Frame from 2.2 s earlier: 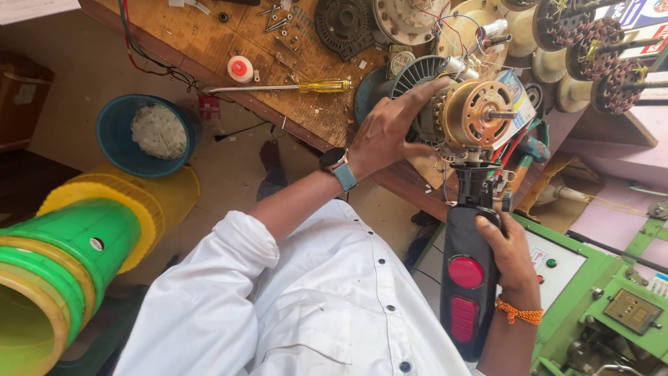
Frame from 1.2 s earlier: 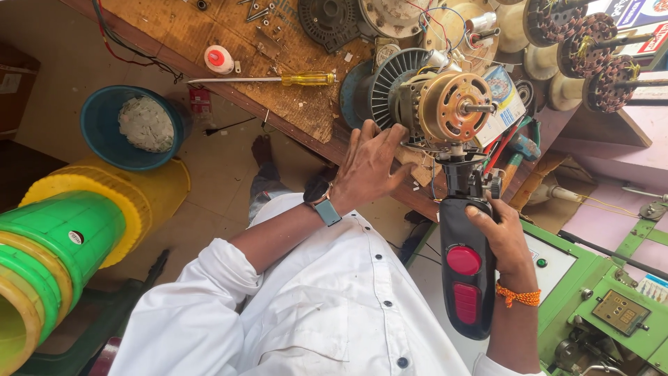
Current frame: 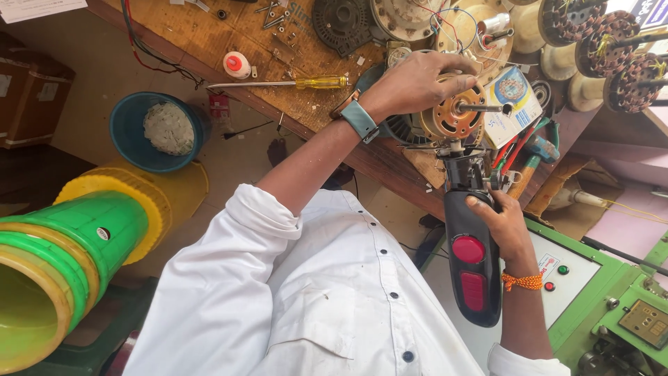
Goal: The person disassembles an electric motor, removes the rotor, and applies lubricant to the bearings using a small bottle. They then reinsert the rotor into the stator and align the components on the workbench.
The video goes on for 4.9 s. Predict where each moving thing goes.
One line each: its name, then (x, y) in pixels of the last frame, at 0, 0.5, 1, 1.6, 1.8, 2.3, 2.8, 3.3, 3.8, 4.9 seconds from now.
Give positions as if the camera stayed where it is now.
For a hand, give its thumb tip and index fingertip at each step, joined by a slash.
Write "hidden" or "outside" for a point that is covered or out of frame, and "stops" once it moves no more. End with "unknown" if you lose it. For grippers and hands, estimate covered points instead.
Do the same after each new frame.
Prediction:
left hand: (471, 84)/(470, 73) (455, 82)/(451, 62) (421, 156)/(413, 68) (437, 144)/(413, 72) (438, 144)/(409, 72) (435, 134)/(397, 71) (423, 87)/(410, 76) (442, 80)/(414, 84) (421, 88)/(374, 61) (390, 81)/(357, 67)
right hand: (471, 201)/(472, 198) (457, 204)/(458, 200) (464, 202)/(468, 197) (495, 181)/(504, 173) (499, 172)/(506, 163) (496, 163)/(504, 159) (491, 168)/(500, 161) (487, 173)/(495, 167) (469, 180)/(474, 170) (508, 168)/(507, 162)

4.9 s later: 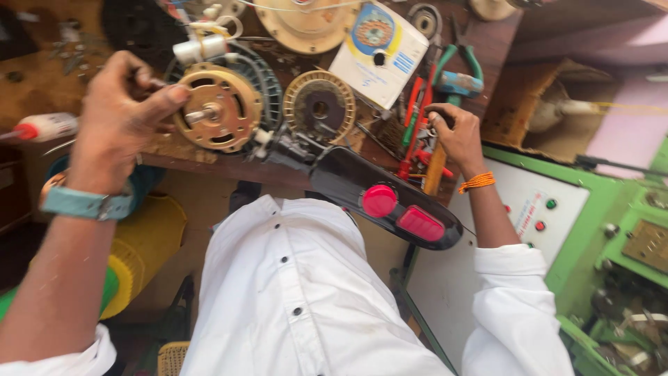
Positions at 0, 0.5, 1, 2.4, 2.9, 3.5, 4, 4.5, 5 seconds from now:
dark long-nose pliers: hidden (443, 71) (268, 39) (285, 111) (309, 152) (385, 113) (296, 83) (309, 79) (226, 85)
left hand: (189, 91)/(151, 87) (232, 72)/(188, 91) (244, 69)/(197, 54) (261, 47)/(202, 21) (261, 40)/(218, 21) (269, 35)/outside (243, 65)/(213, 51) (254, 54)/(217, 27) (313, 7)/outside
right hand: (436, 116)/(434, 108) (433, 86)/(450, 42) (256, 27)/outside (280, 88)/(308, 63) (277, 136)/(293, 130) (346, 109)/(400, 86) (315, 78)/(353, 36) (299, 87)/(314, 46) (211, 90)/(211, 78)

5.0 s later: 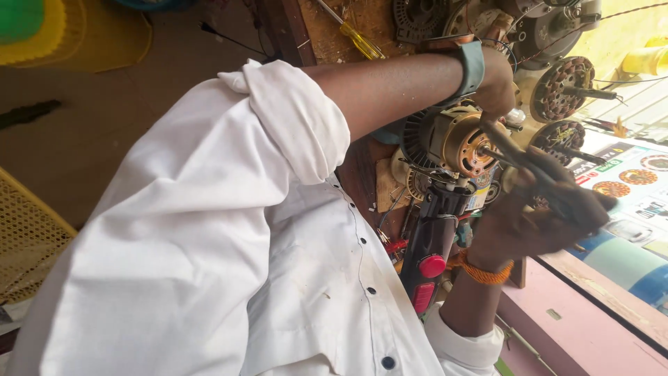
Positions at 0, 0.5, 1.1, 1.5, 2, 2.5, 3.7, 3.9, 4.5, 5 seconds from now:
dark long-nose pliers: (532, 167) (533, 150) (542, 174) (547, 185) (534, 171) (534, 175) (539, 180) (537, 178) (533, 178) (532, 176)
left hand: (476, 124)/(469, 108) (492, 126)/(487, 113) (470, 132)/(475, 83) (472, 127)/(464, 95) (478, 129)/(469, 100) (479, 129)/(478, 98) (456, 175)/(496, 152) stops
right hand: (509, 150)/(531, 156) (517, 134)/(549, 136) (476, 214)/(487, 196) (519, 184)/(529, 168) (505, 164)/(524, 170) (508, 168)/(523, 181) (504, 168)/(520, 175) (506, 175)/(519, 181) (508, 165)/(520, 195) (503, 177)/(516, 177)

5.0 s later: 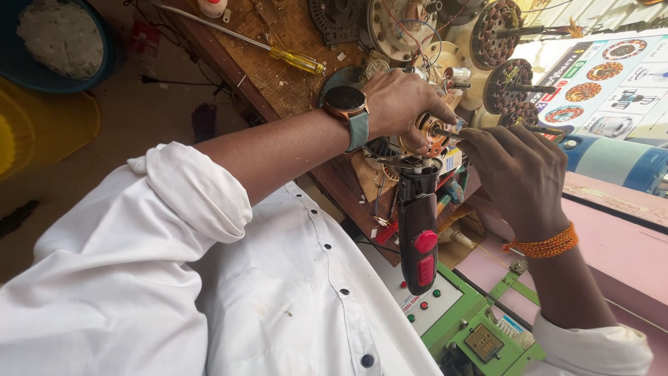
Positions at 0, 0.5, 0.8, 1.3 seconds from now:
right hand: (461, 146)/(473, 143) (470, 148)/(482, 142) (470, 143)/(485, 151) (470, 143)/(488, 159)

